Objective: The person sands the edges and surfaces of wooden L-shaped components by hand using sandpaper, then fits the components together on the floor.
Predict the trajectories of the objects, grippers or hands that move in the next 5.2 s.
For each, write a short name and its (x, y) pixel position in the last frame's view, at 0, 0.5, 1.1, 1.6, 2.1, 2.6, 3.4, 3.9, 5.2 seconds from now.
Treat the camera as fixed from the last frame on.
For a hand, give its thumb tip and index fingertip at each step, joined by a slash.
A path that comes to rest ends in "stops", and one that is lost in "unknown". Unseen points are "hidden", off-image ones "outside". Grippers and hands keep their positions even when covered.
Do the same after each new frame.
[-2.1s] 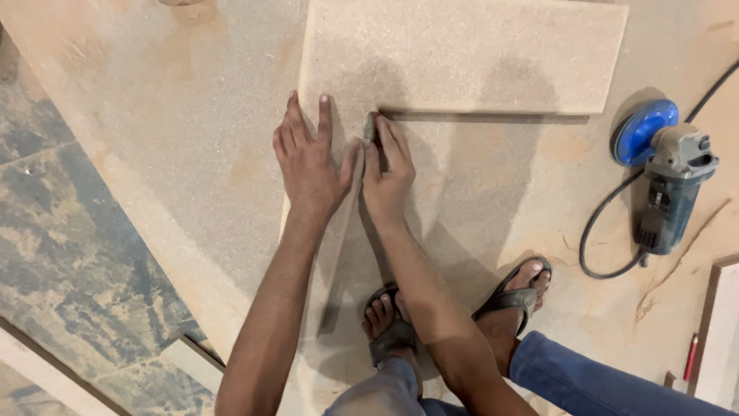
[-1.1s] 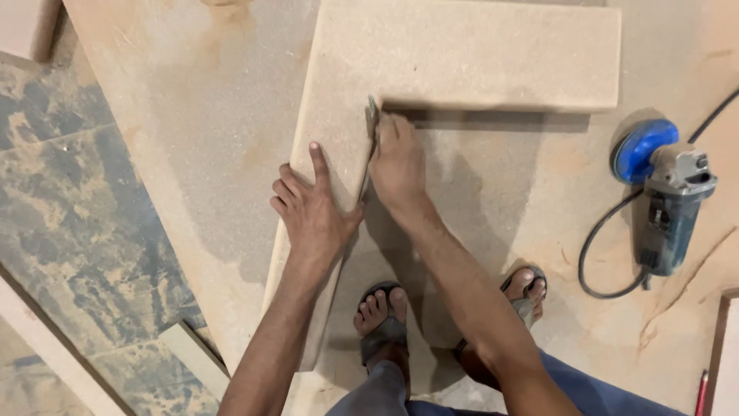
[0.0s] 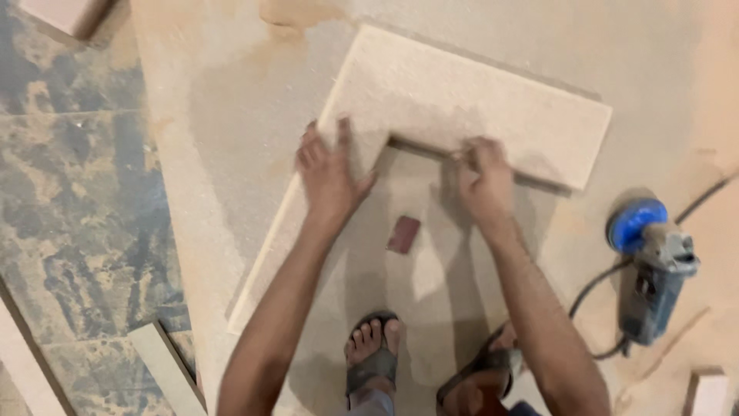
smaller L-shaped wooden board: (387, 92) (400, 102) (368, 85) (407, 72) (375, 103) (365, 131) (367, 138) (384, 99) (428, 15)
left hand: (375, 175)/(339, 118) (405, 134)/(382, 74) (324, 106)/(320, 73) (302, 246)/(277, 224) (319, 167)/(309, 145) (338, 105)/(331, 70) (347, 125)/(340, 90) (332, 246)/(282, 214) (284, 216)/(220, 177)
right hand: (459, 157)/(465, 141) (471, 87)/(489, 60) (464, 61)/(482, 32) (388, 220)/(389, 197) (537, 118)/(545, 99) (520, 106)/(522, 94) (524, 134)/(536, 113) (626, 211)/(639, 201) (425, 83)/(432, 99)

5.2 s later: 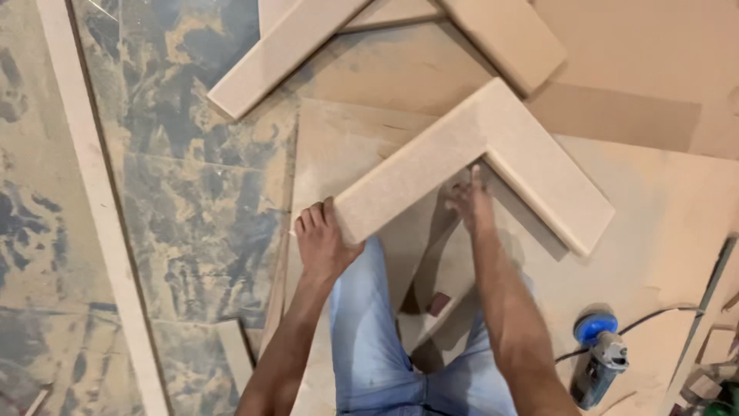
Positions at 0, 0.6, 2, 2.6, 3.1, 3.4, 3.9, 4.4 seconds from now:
smaller L-shaped wooden board: (485, 125) (487, 103) (465, 109) (465, 109) (483, 108) (462, 14) outside outside
larger L-shaped wooden board: (312, 25) (312, 25) outside (279, 23) (242, 0) stops
left hand: (359, 234)/(328, 194) (364, 179)/(336, 145) (275, 101)/(229, 83) (282, 90)/(238, 75) (385, 176)/(365, 127) (357, 133)/(320, 81) (310, 52)/outside (322, 58)/(285, 16)
right hand: (474, 170)/(472, 181) (490, 51)/(494, 54) outside (523, 88)/(535, 80) (490, 169)/(533, 109) (496, 103)/(526, 14) outside outside

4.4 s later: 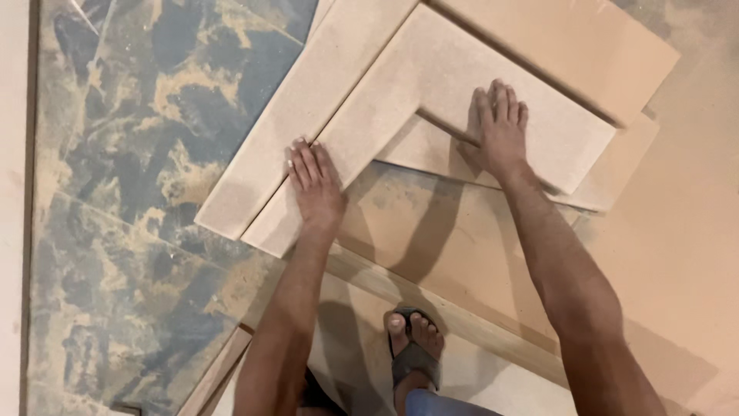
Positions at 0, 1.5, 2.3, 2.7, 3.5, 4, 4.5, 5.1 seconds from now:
smaller L-shaped wooden board: (430, 67) (436, 94) (400, 76) (357, 90) (404, 138) (409, 155) (402, 154) (423, 174)
left hand: (341, 189)/(307, 142) (249, 229)/(233, 217) (221, 232)/(178, 225) (204, 274)/(176, 265) (219, 300)/(183, 287) (207, 306)/(170, 293) (200, 321)/(163, 312) (223, 292)/(199, 278)
right hand: (458, 142)/(481, 84) (551, 186)/(601, 175) (520, 168)/(576, 168) (487, 163)/(542, 151) (561, 188)/(588, 181) (572, 211)/(589, 209) (570, 204)/(588, 190) (585, 226)/(605, 209)

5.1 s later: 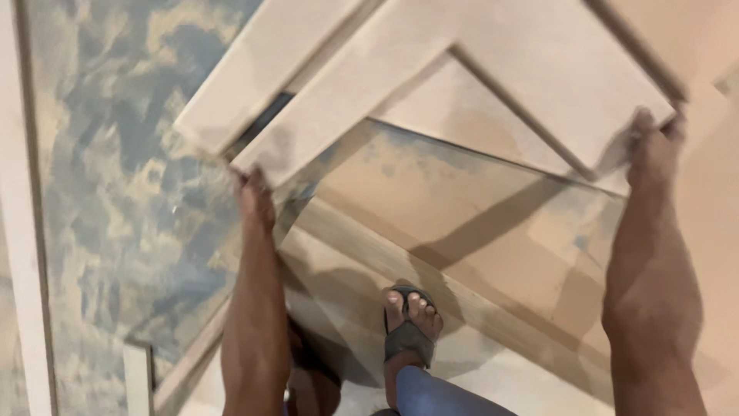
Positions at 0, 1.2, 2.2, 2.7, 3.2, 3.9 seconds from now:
smaller L-shaped wooden board: (456, 17) (352, 118) (357, 79) stops
left hand: (255, 169)/(235, 157) (200, 324)/(169, 316) (207, 252)/(178, 252) (303, 105)/(298, 65) (272, 133)/(261, 101) (280, 167)/(263, 137)
right hand: (638, 104)/(665, 87) (529, 142)/(549, 125) (569, 122)/(618, 100) (387, 63)/(397, 4) outside (578, 15)/(618, 7)

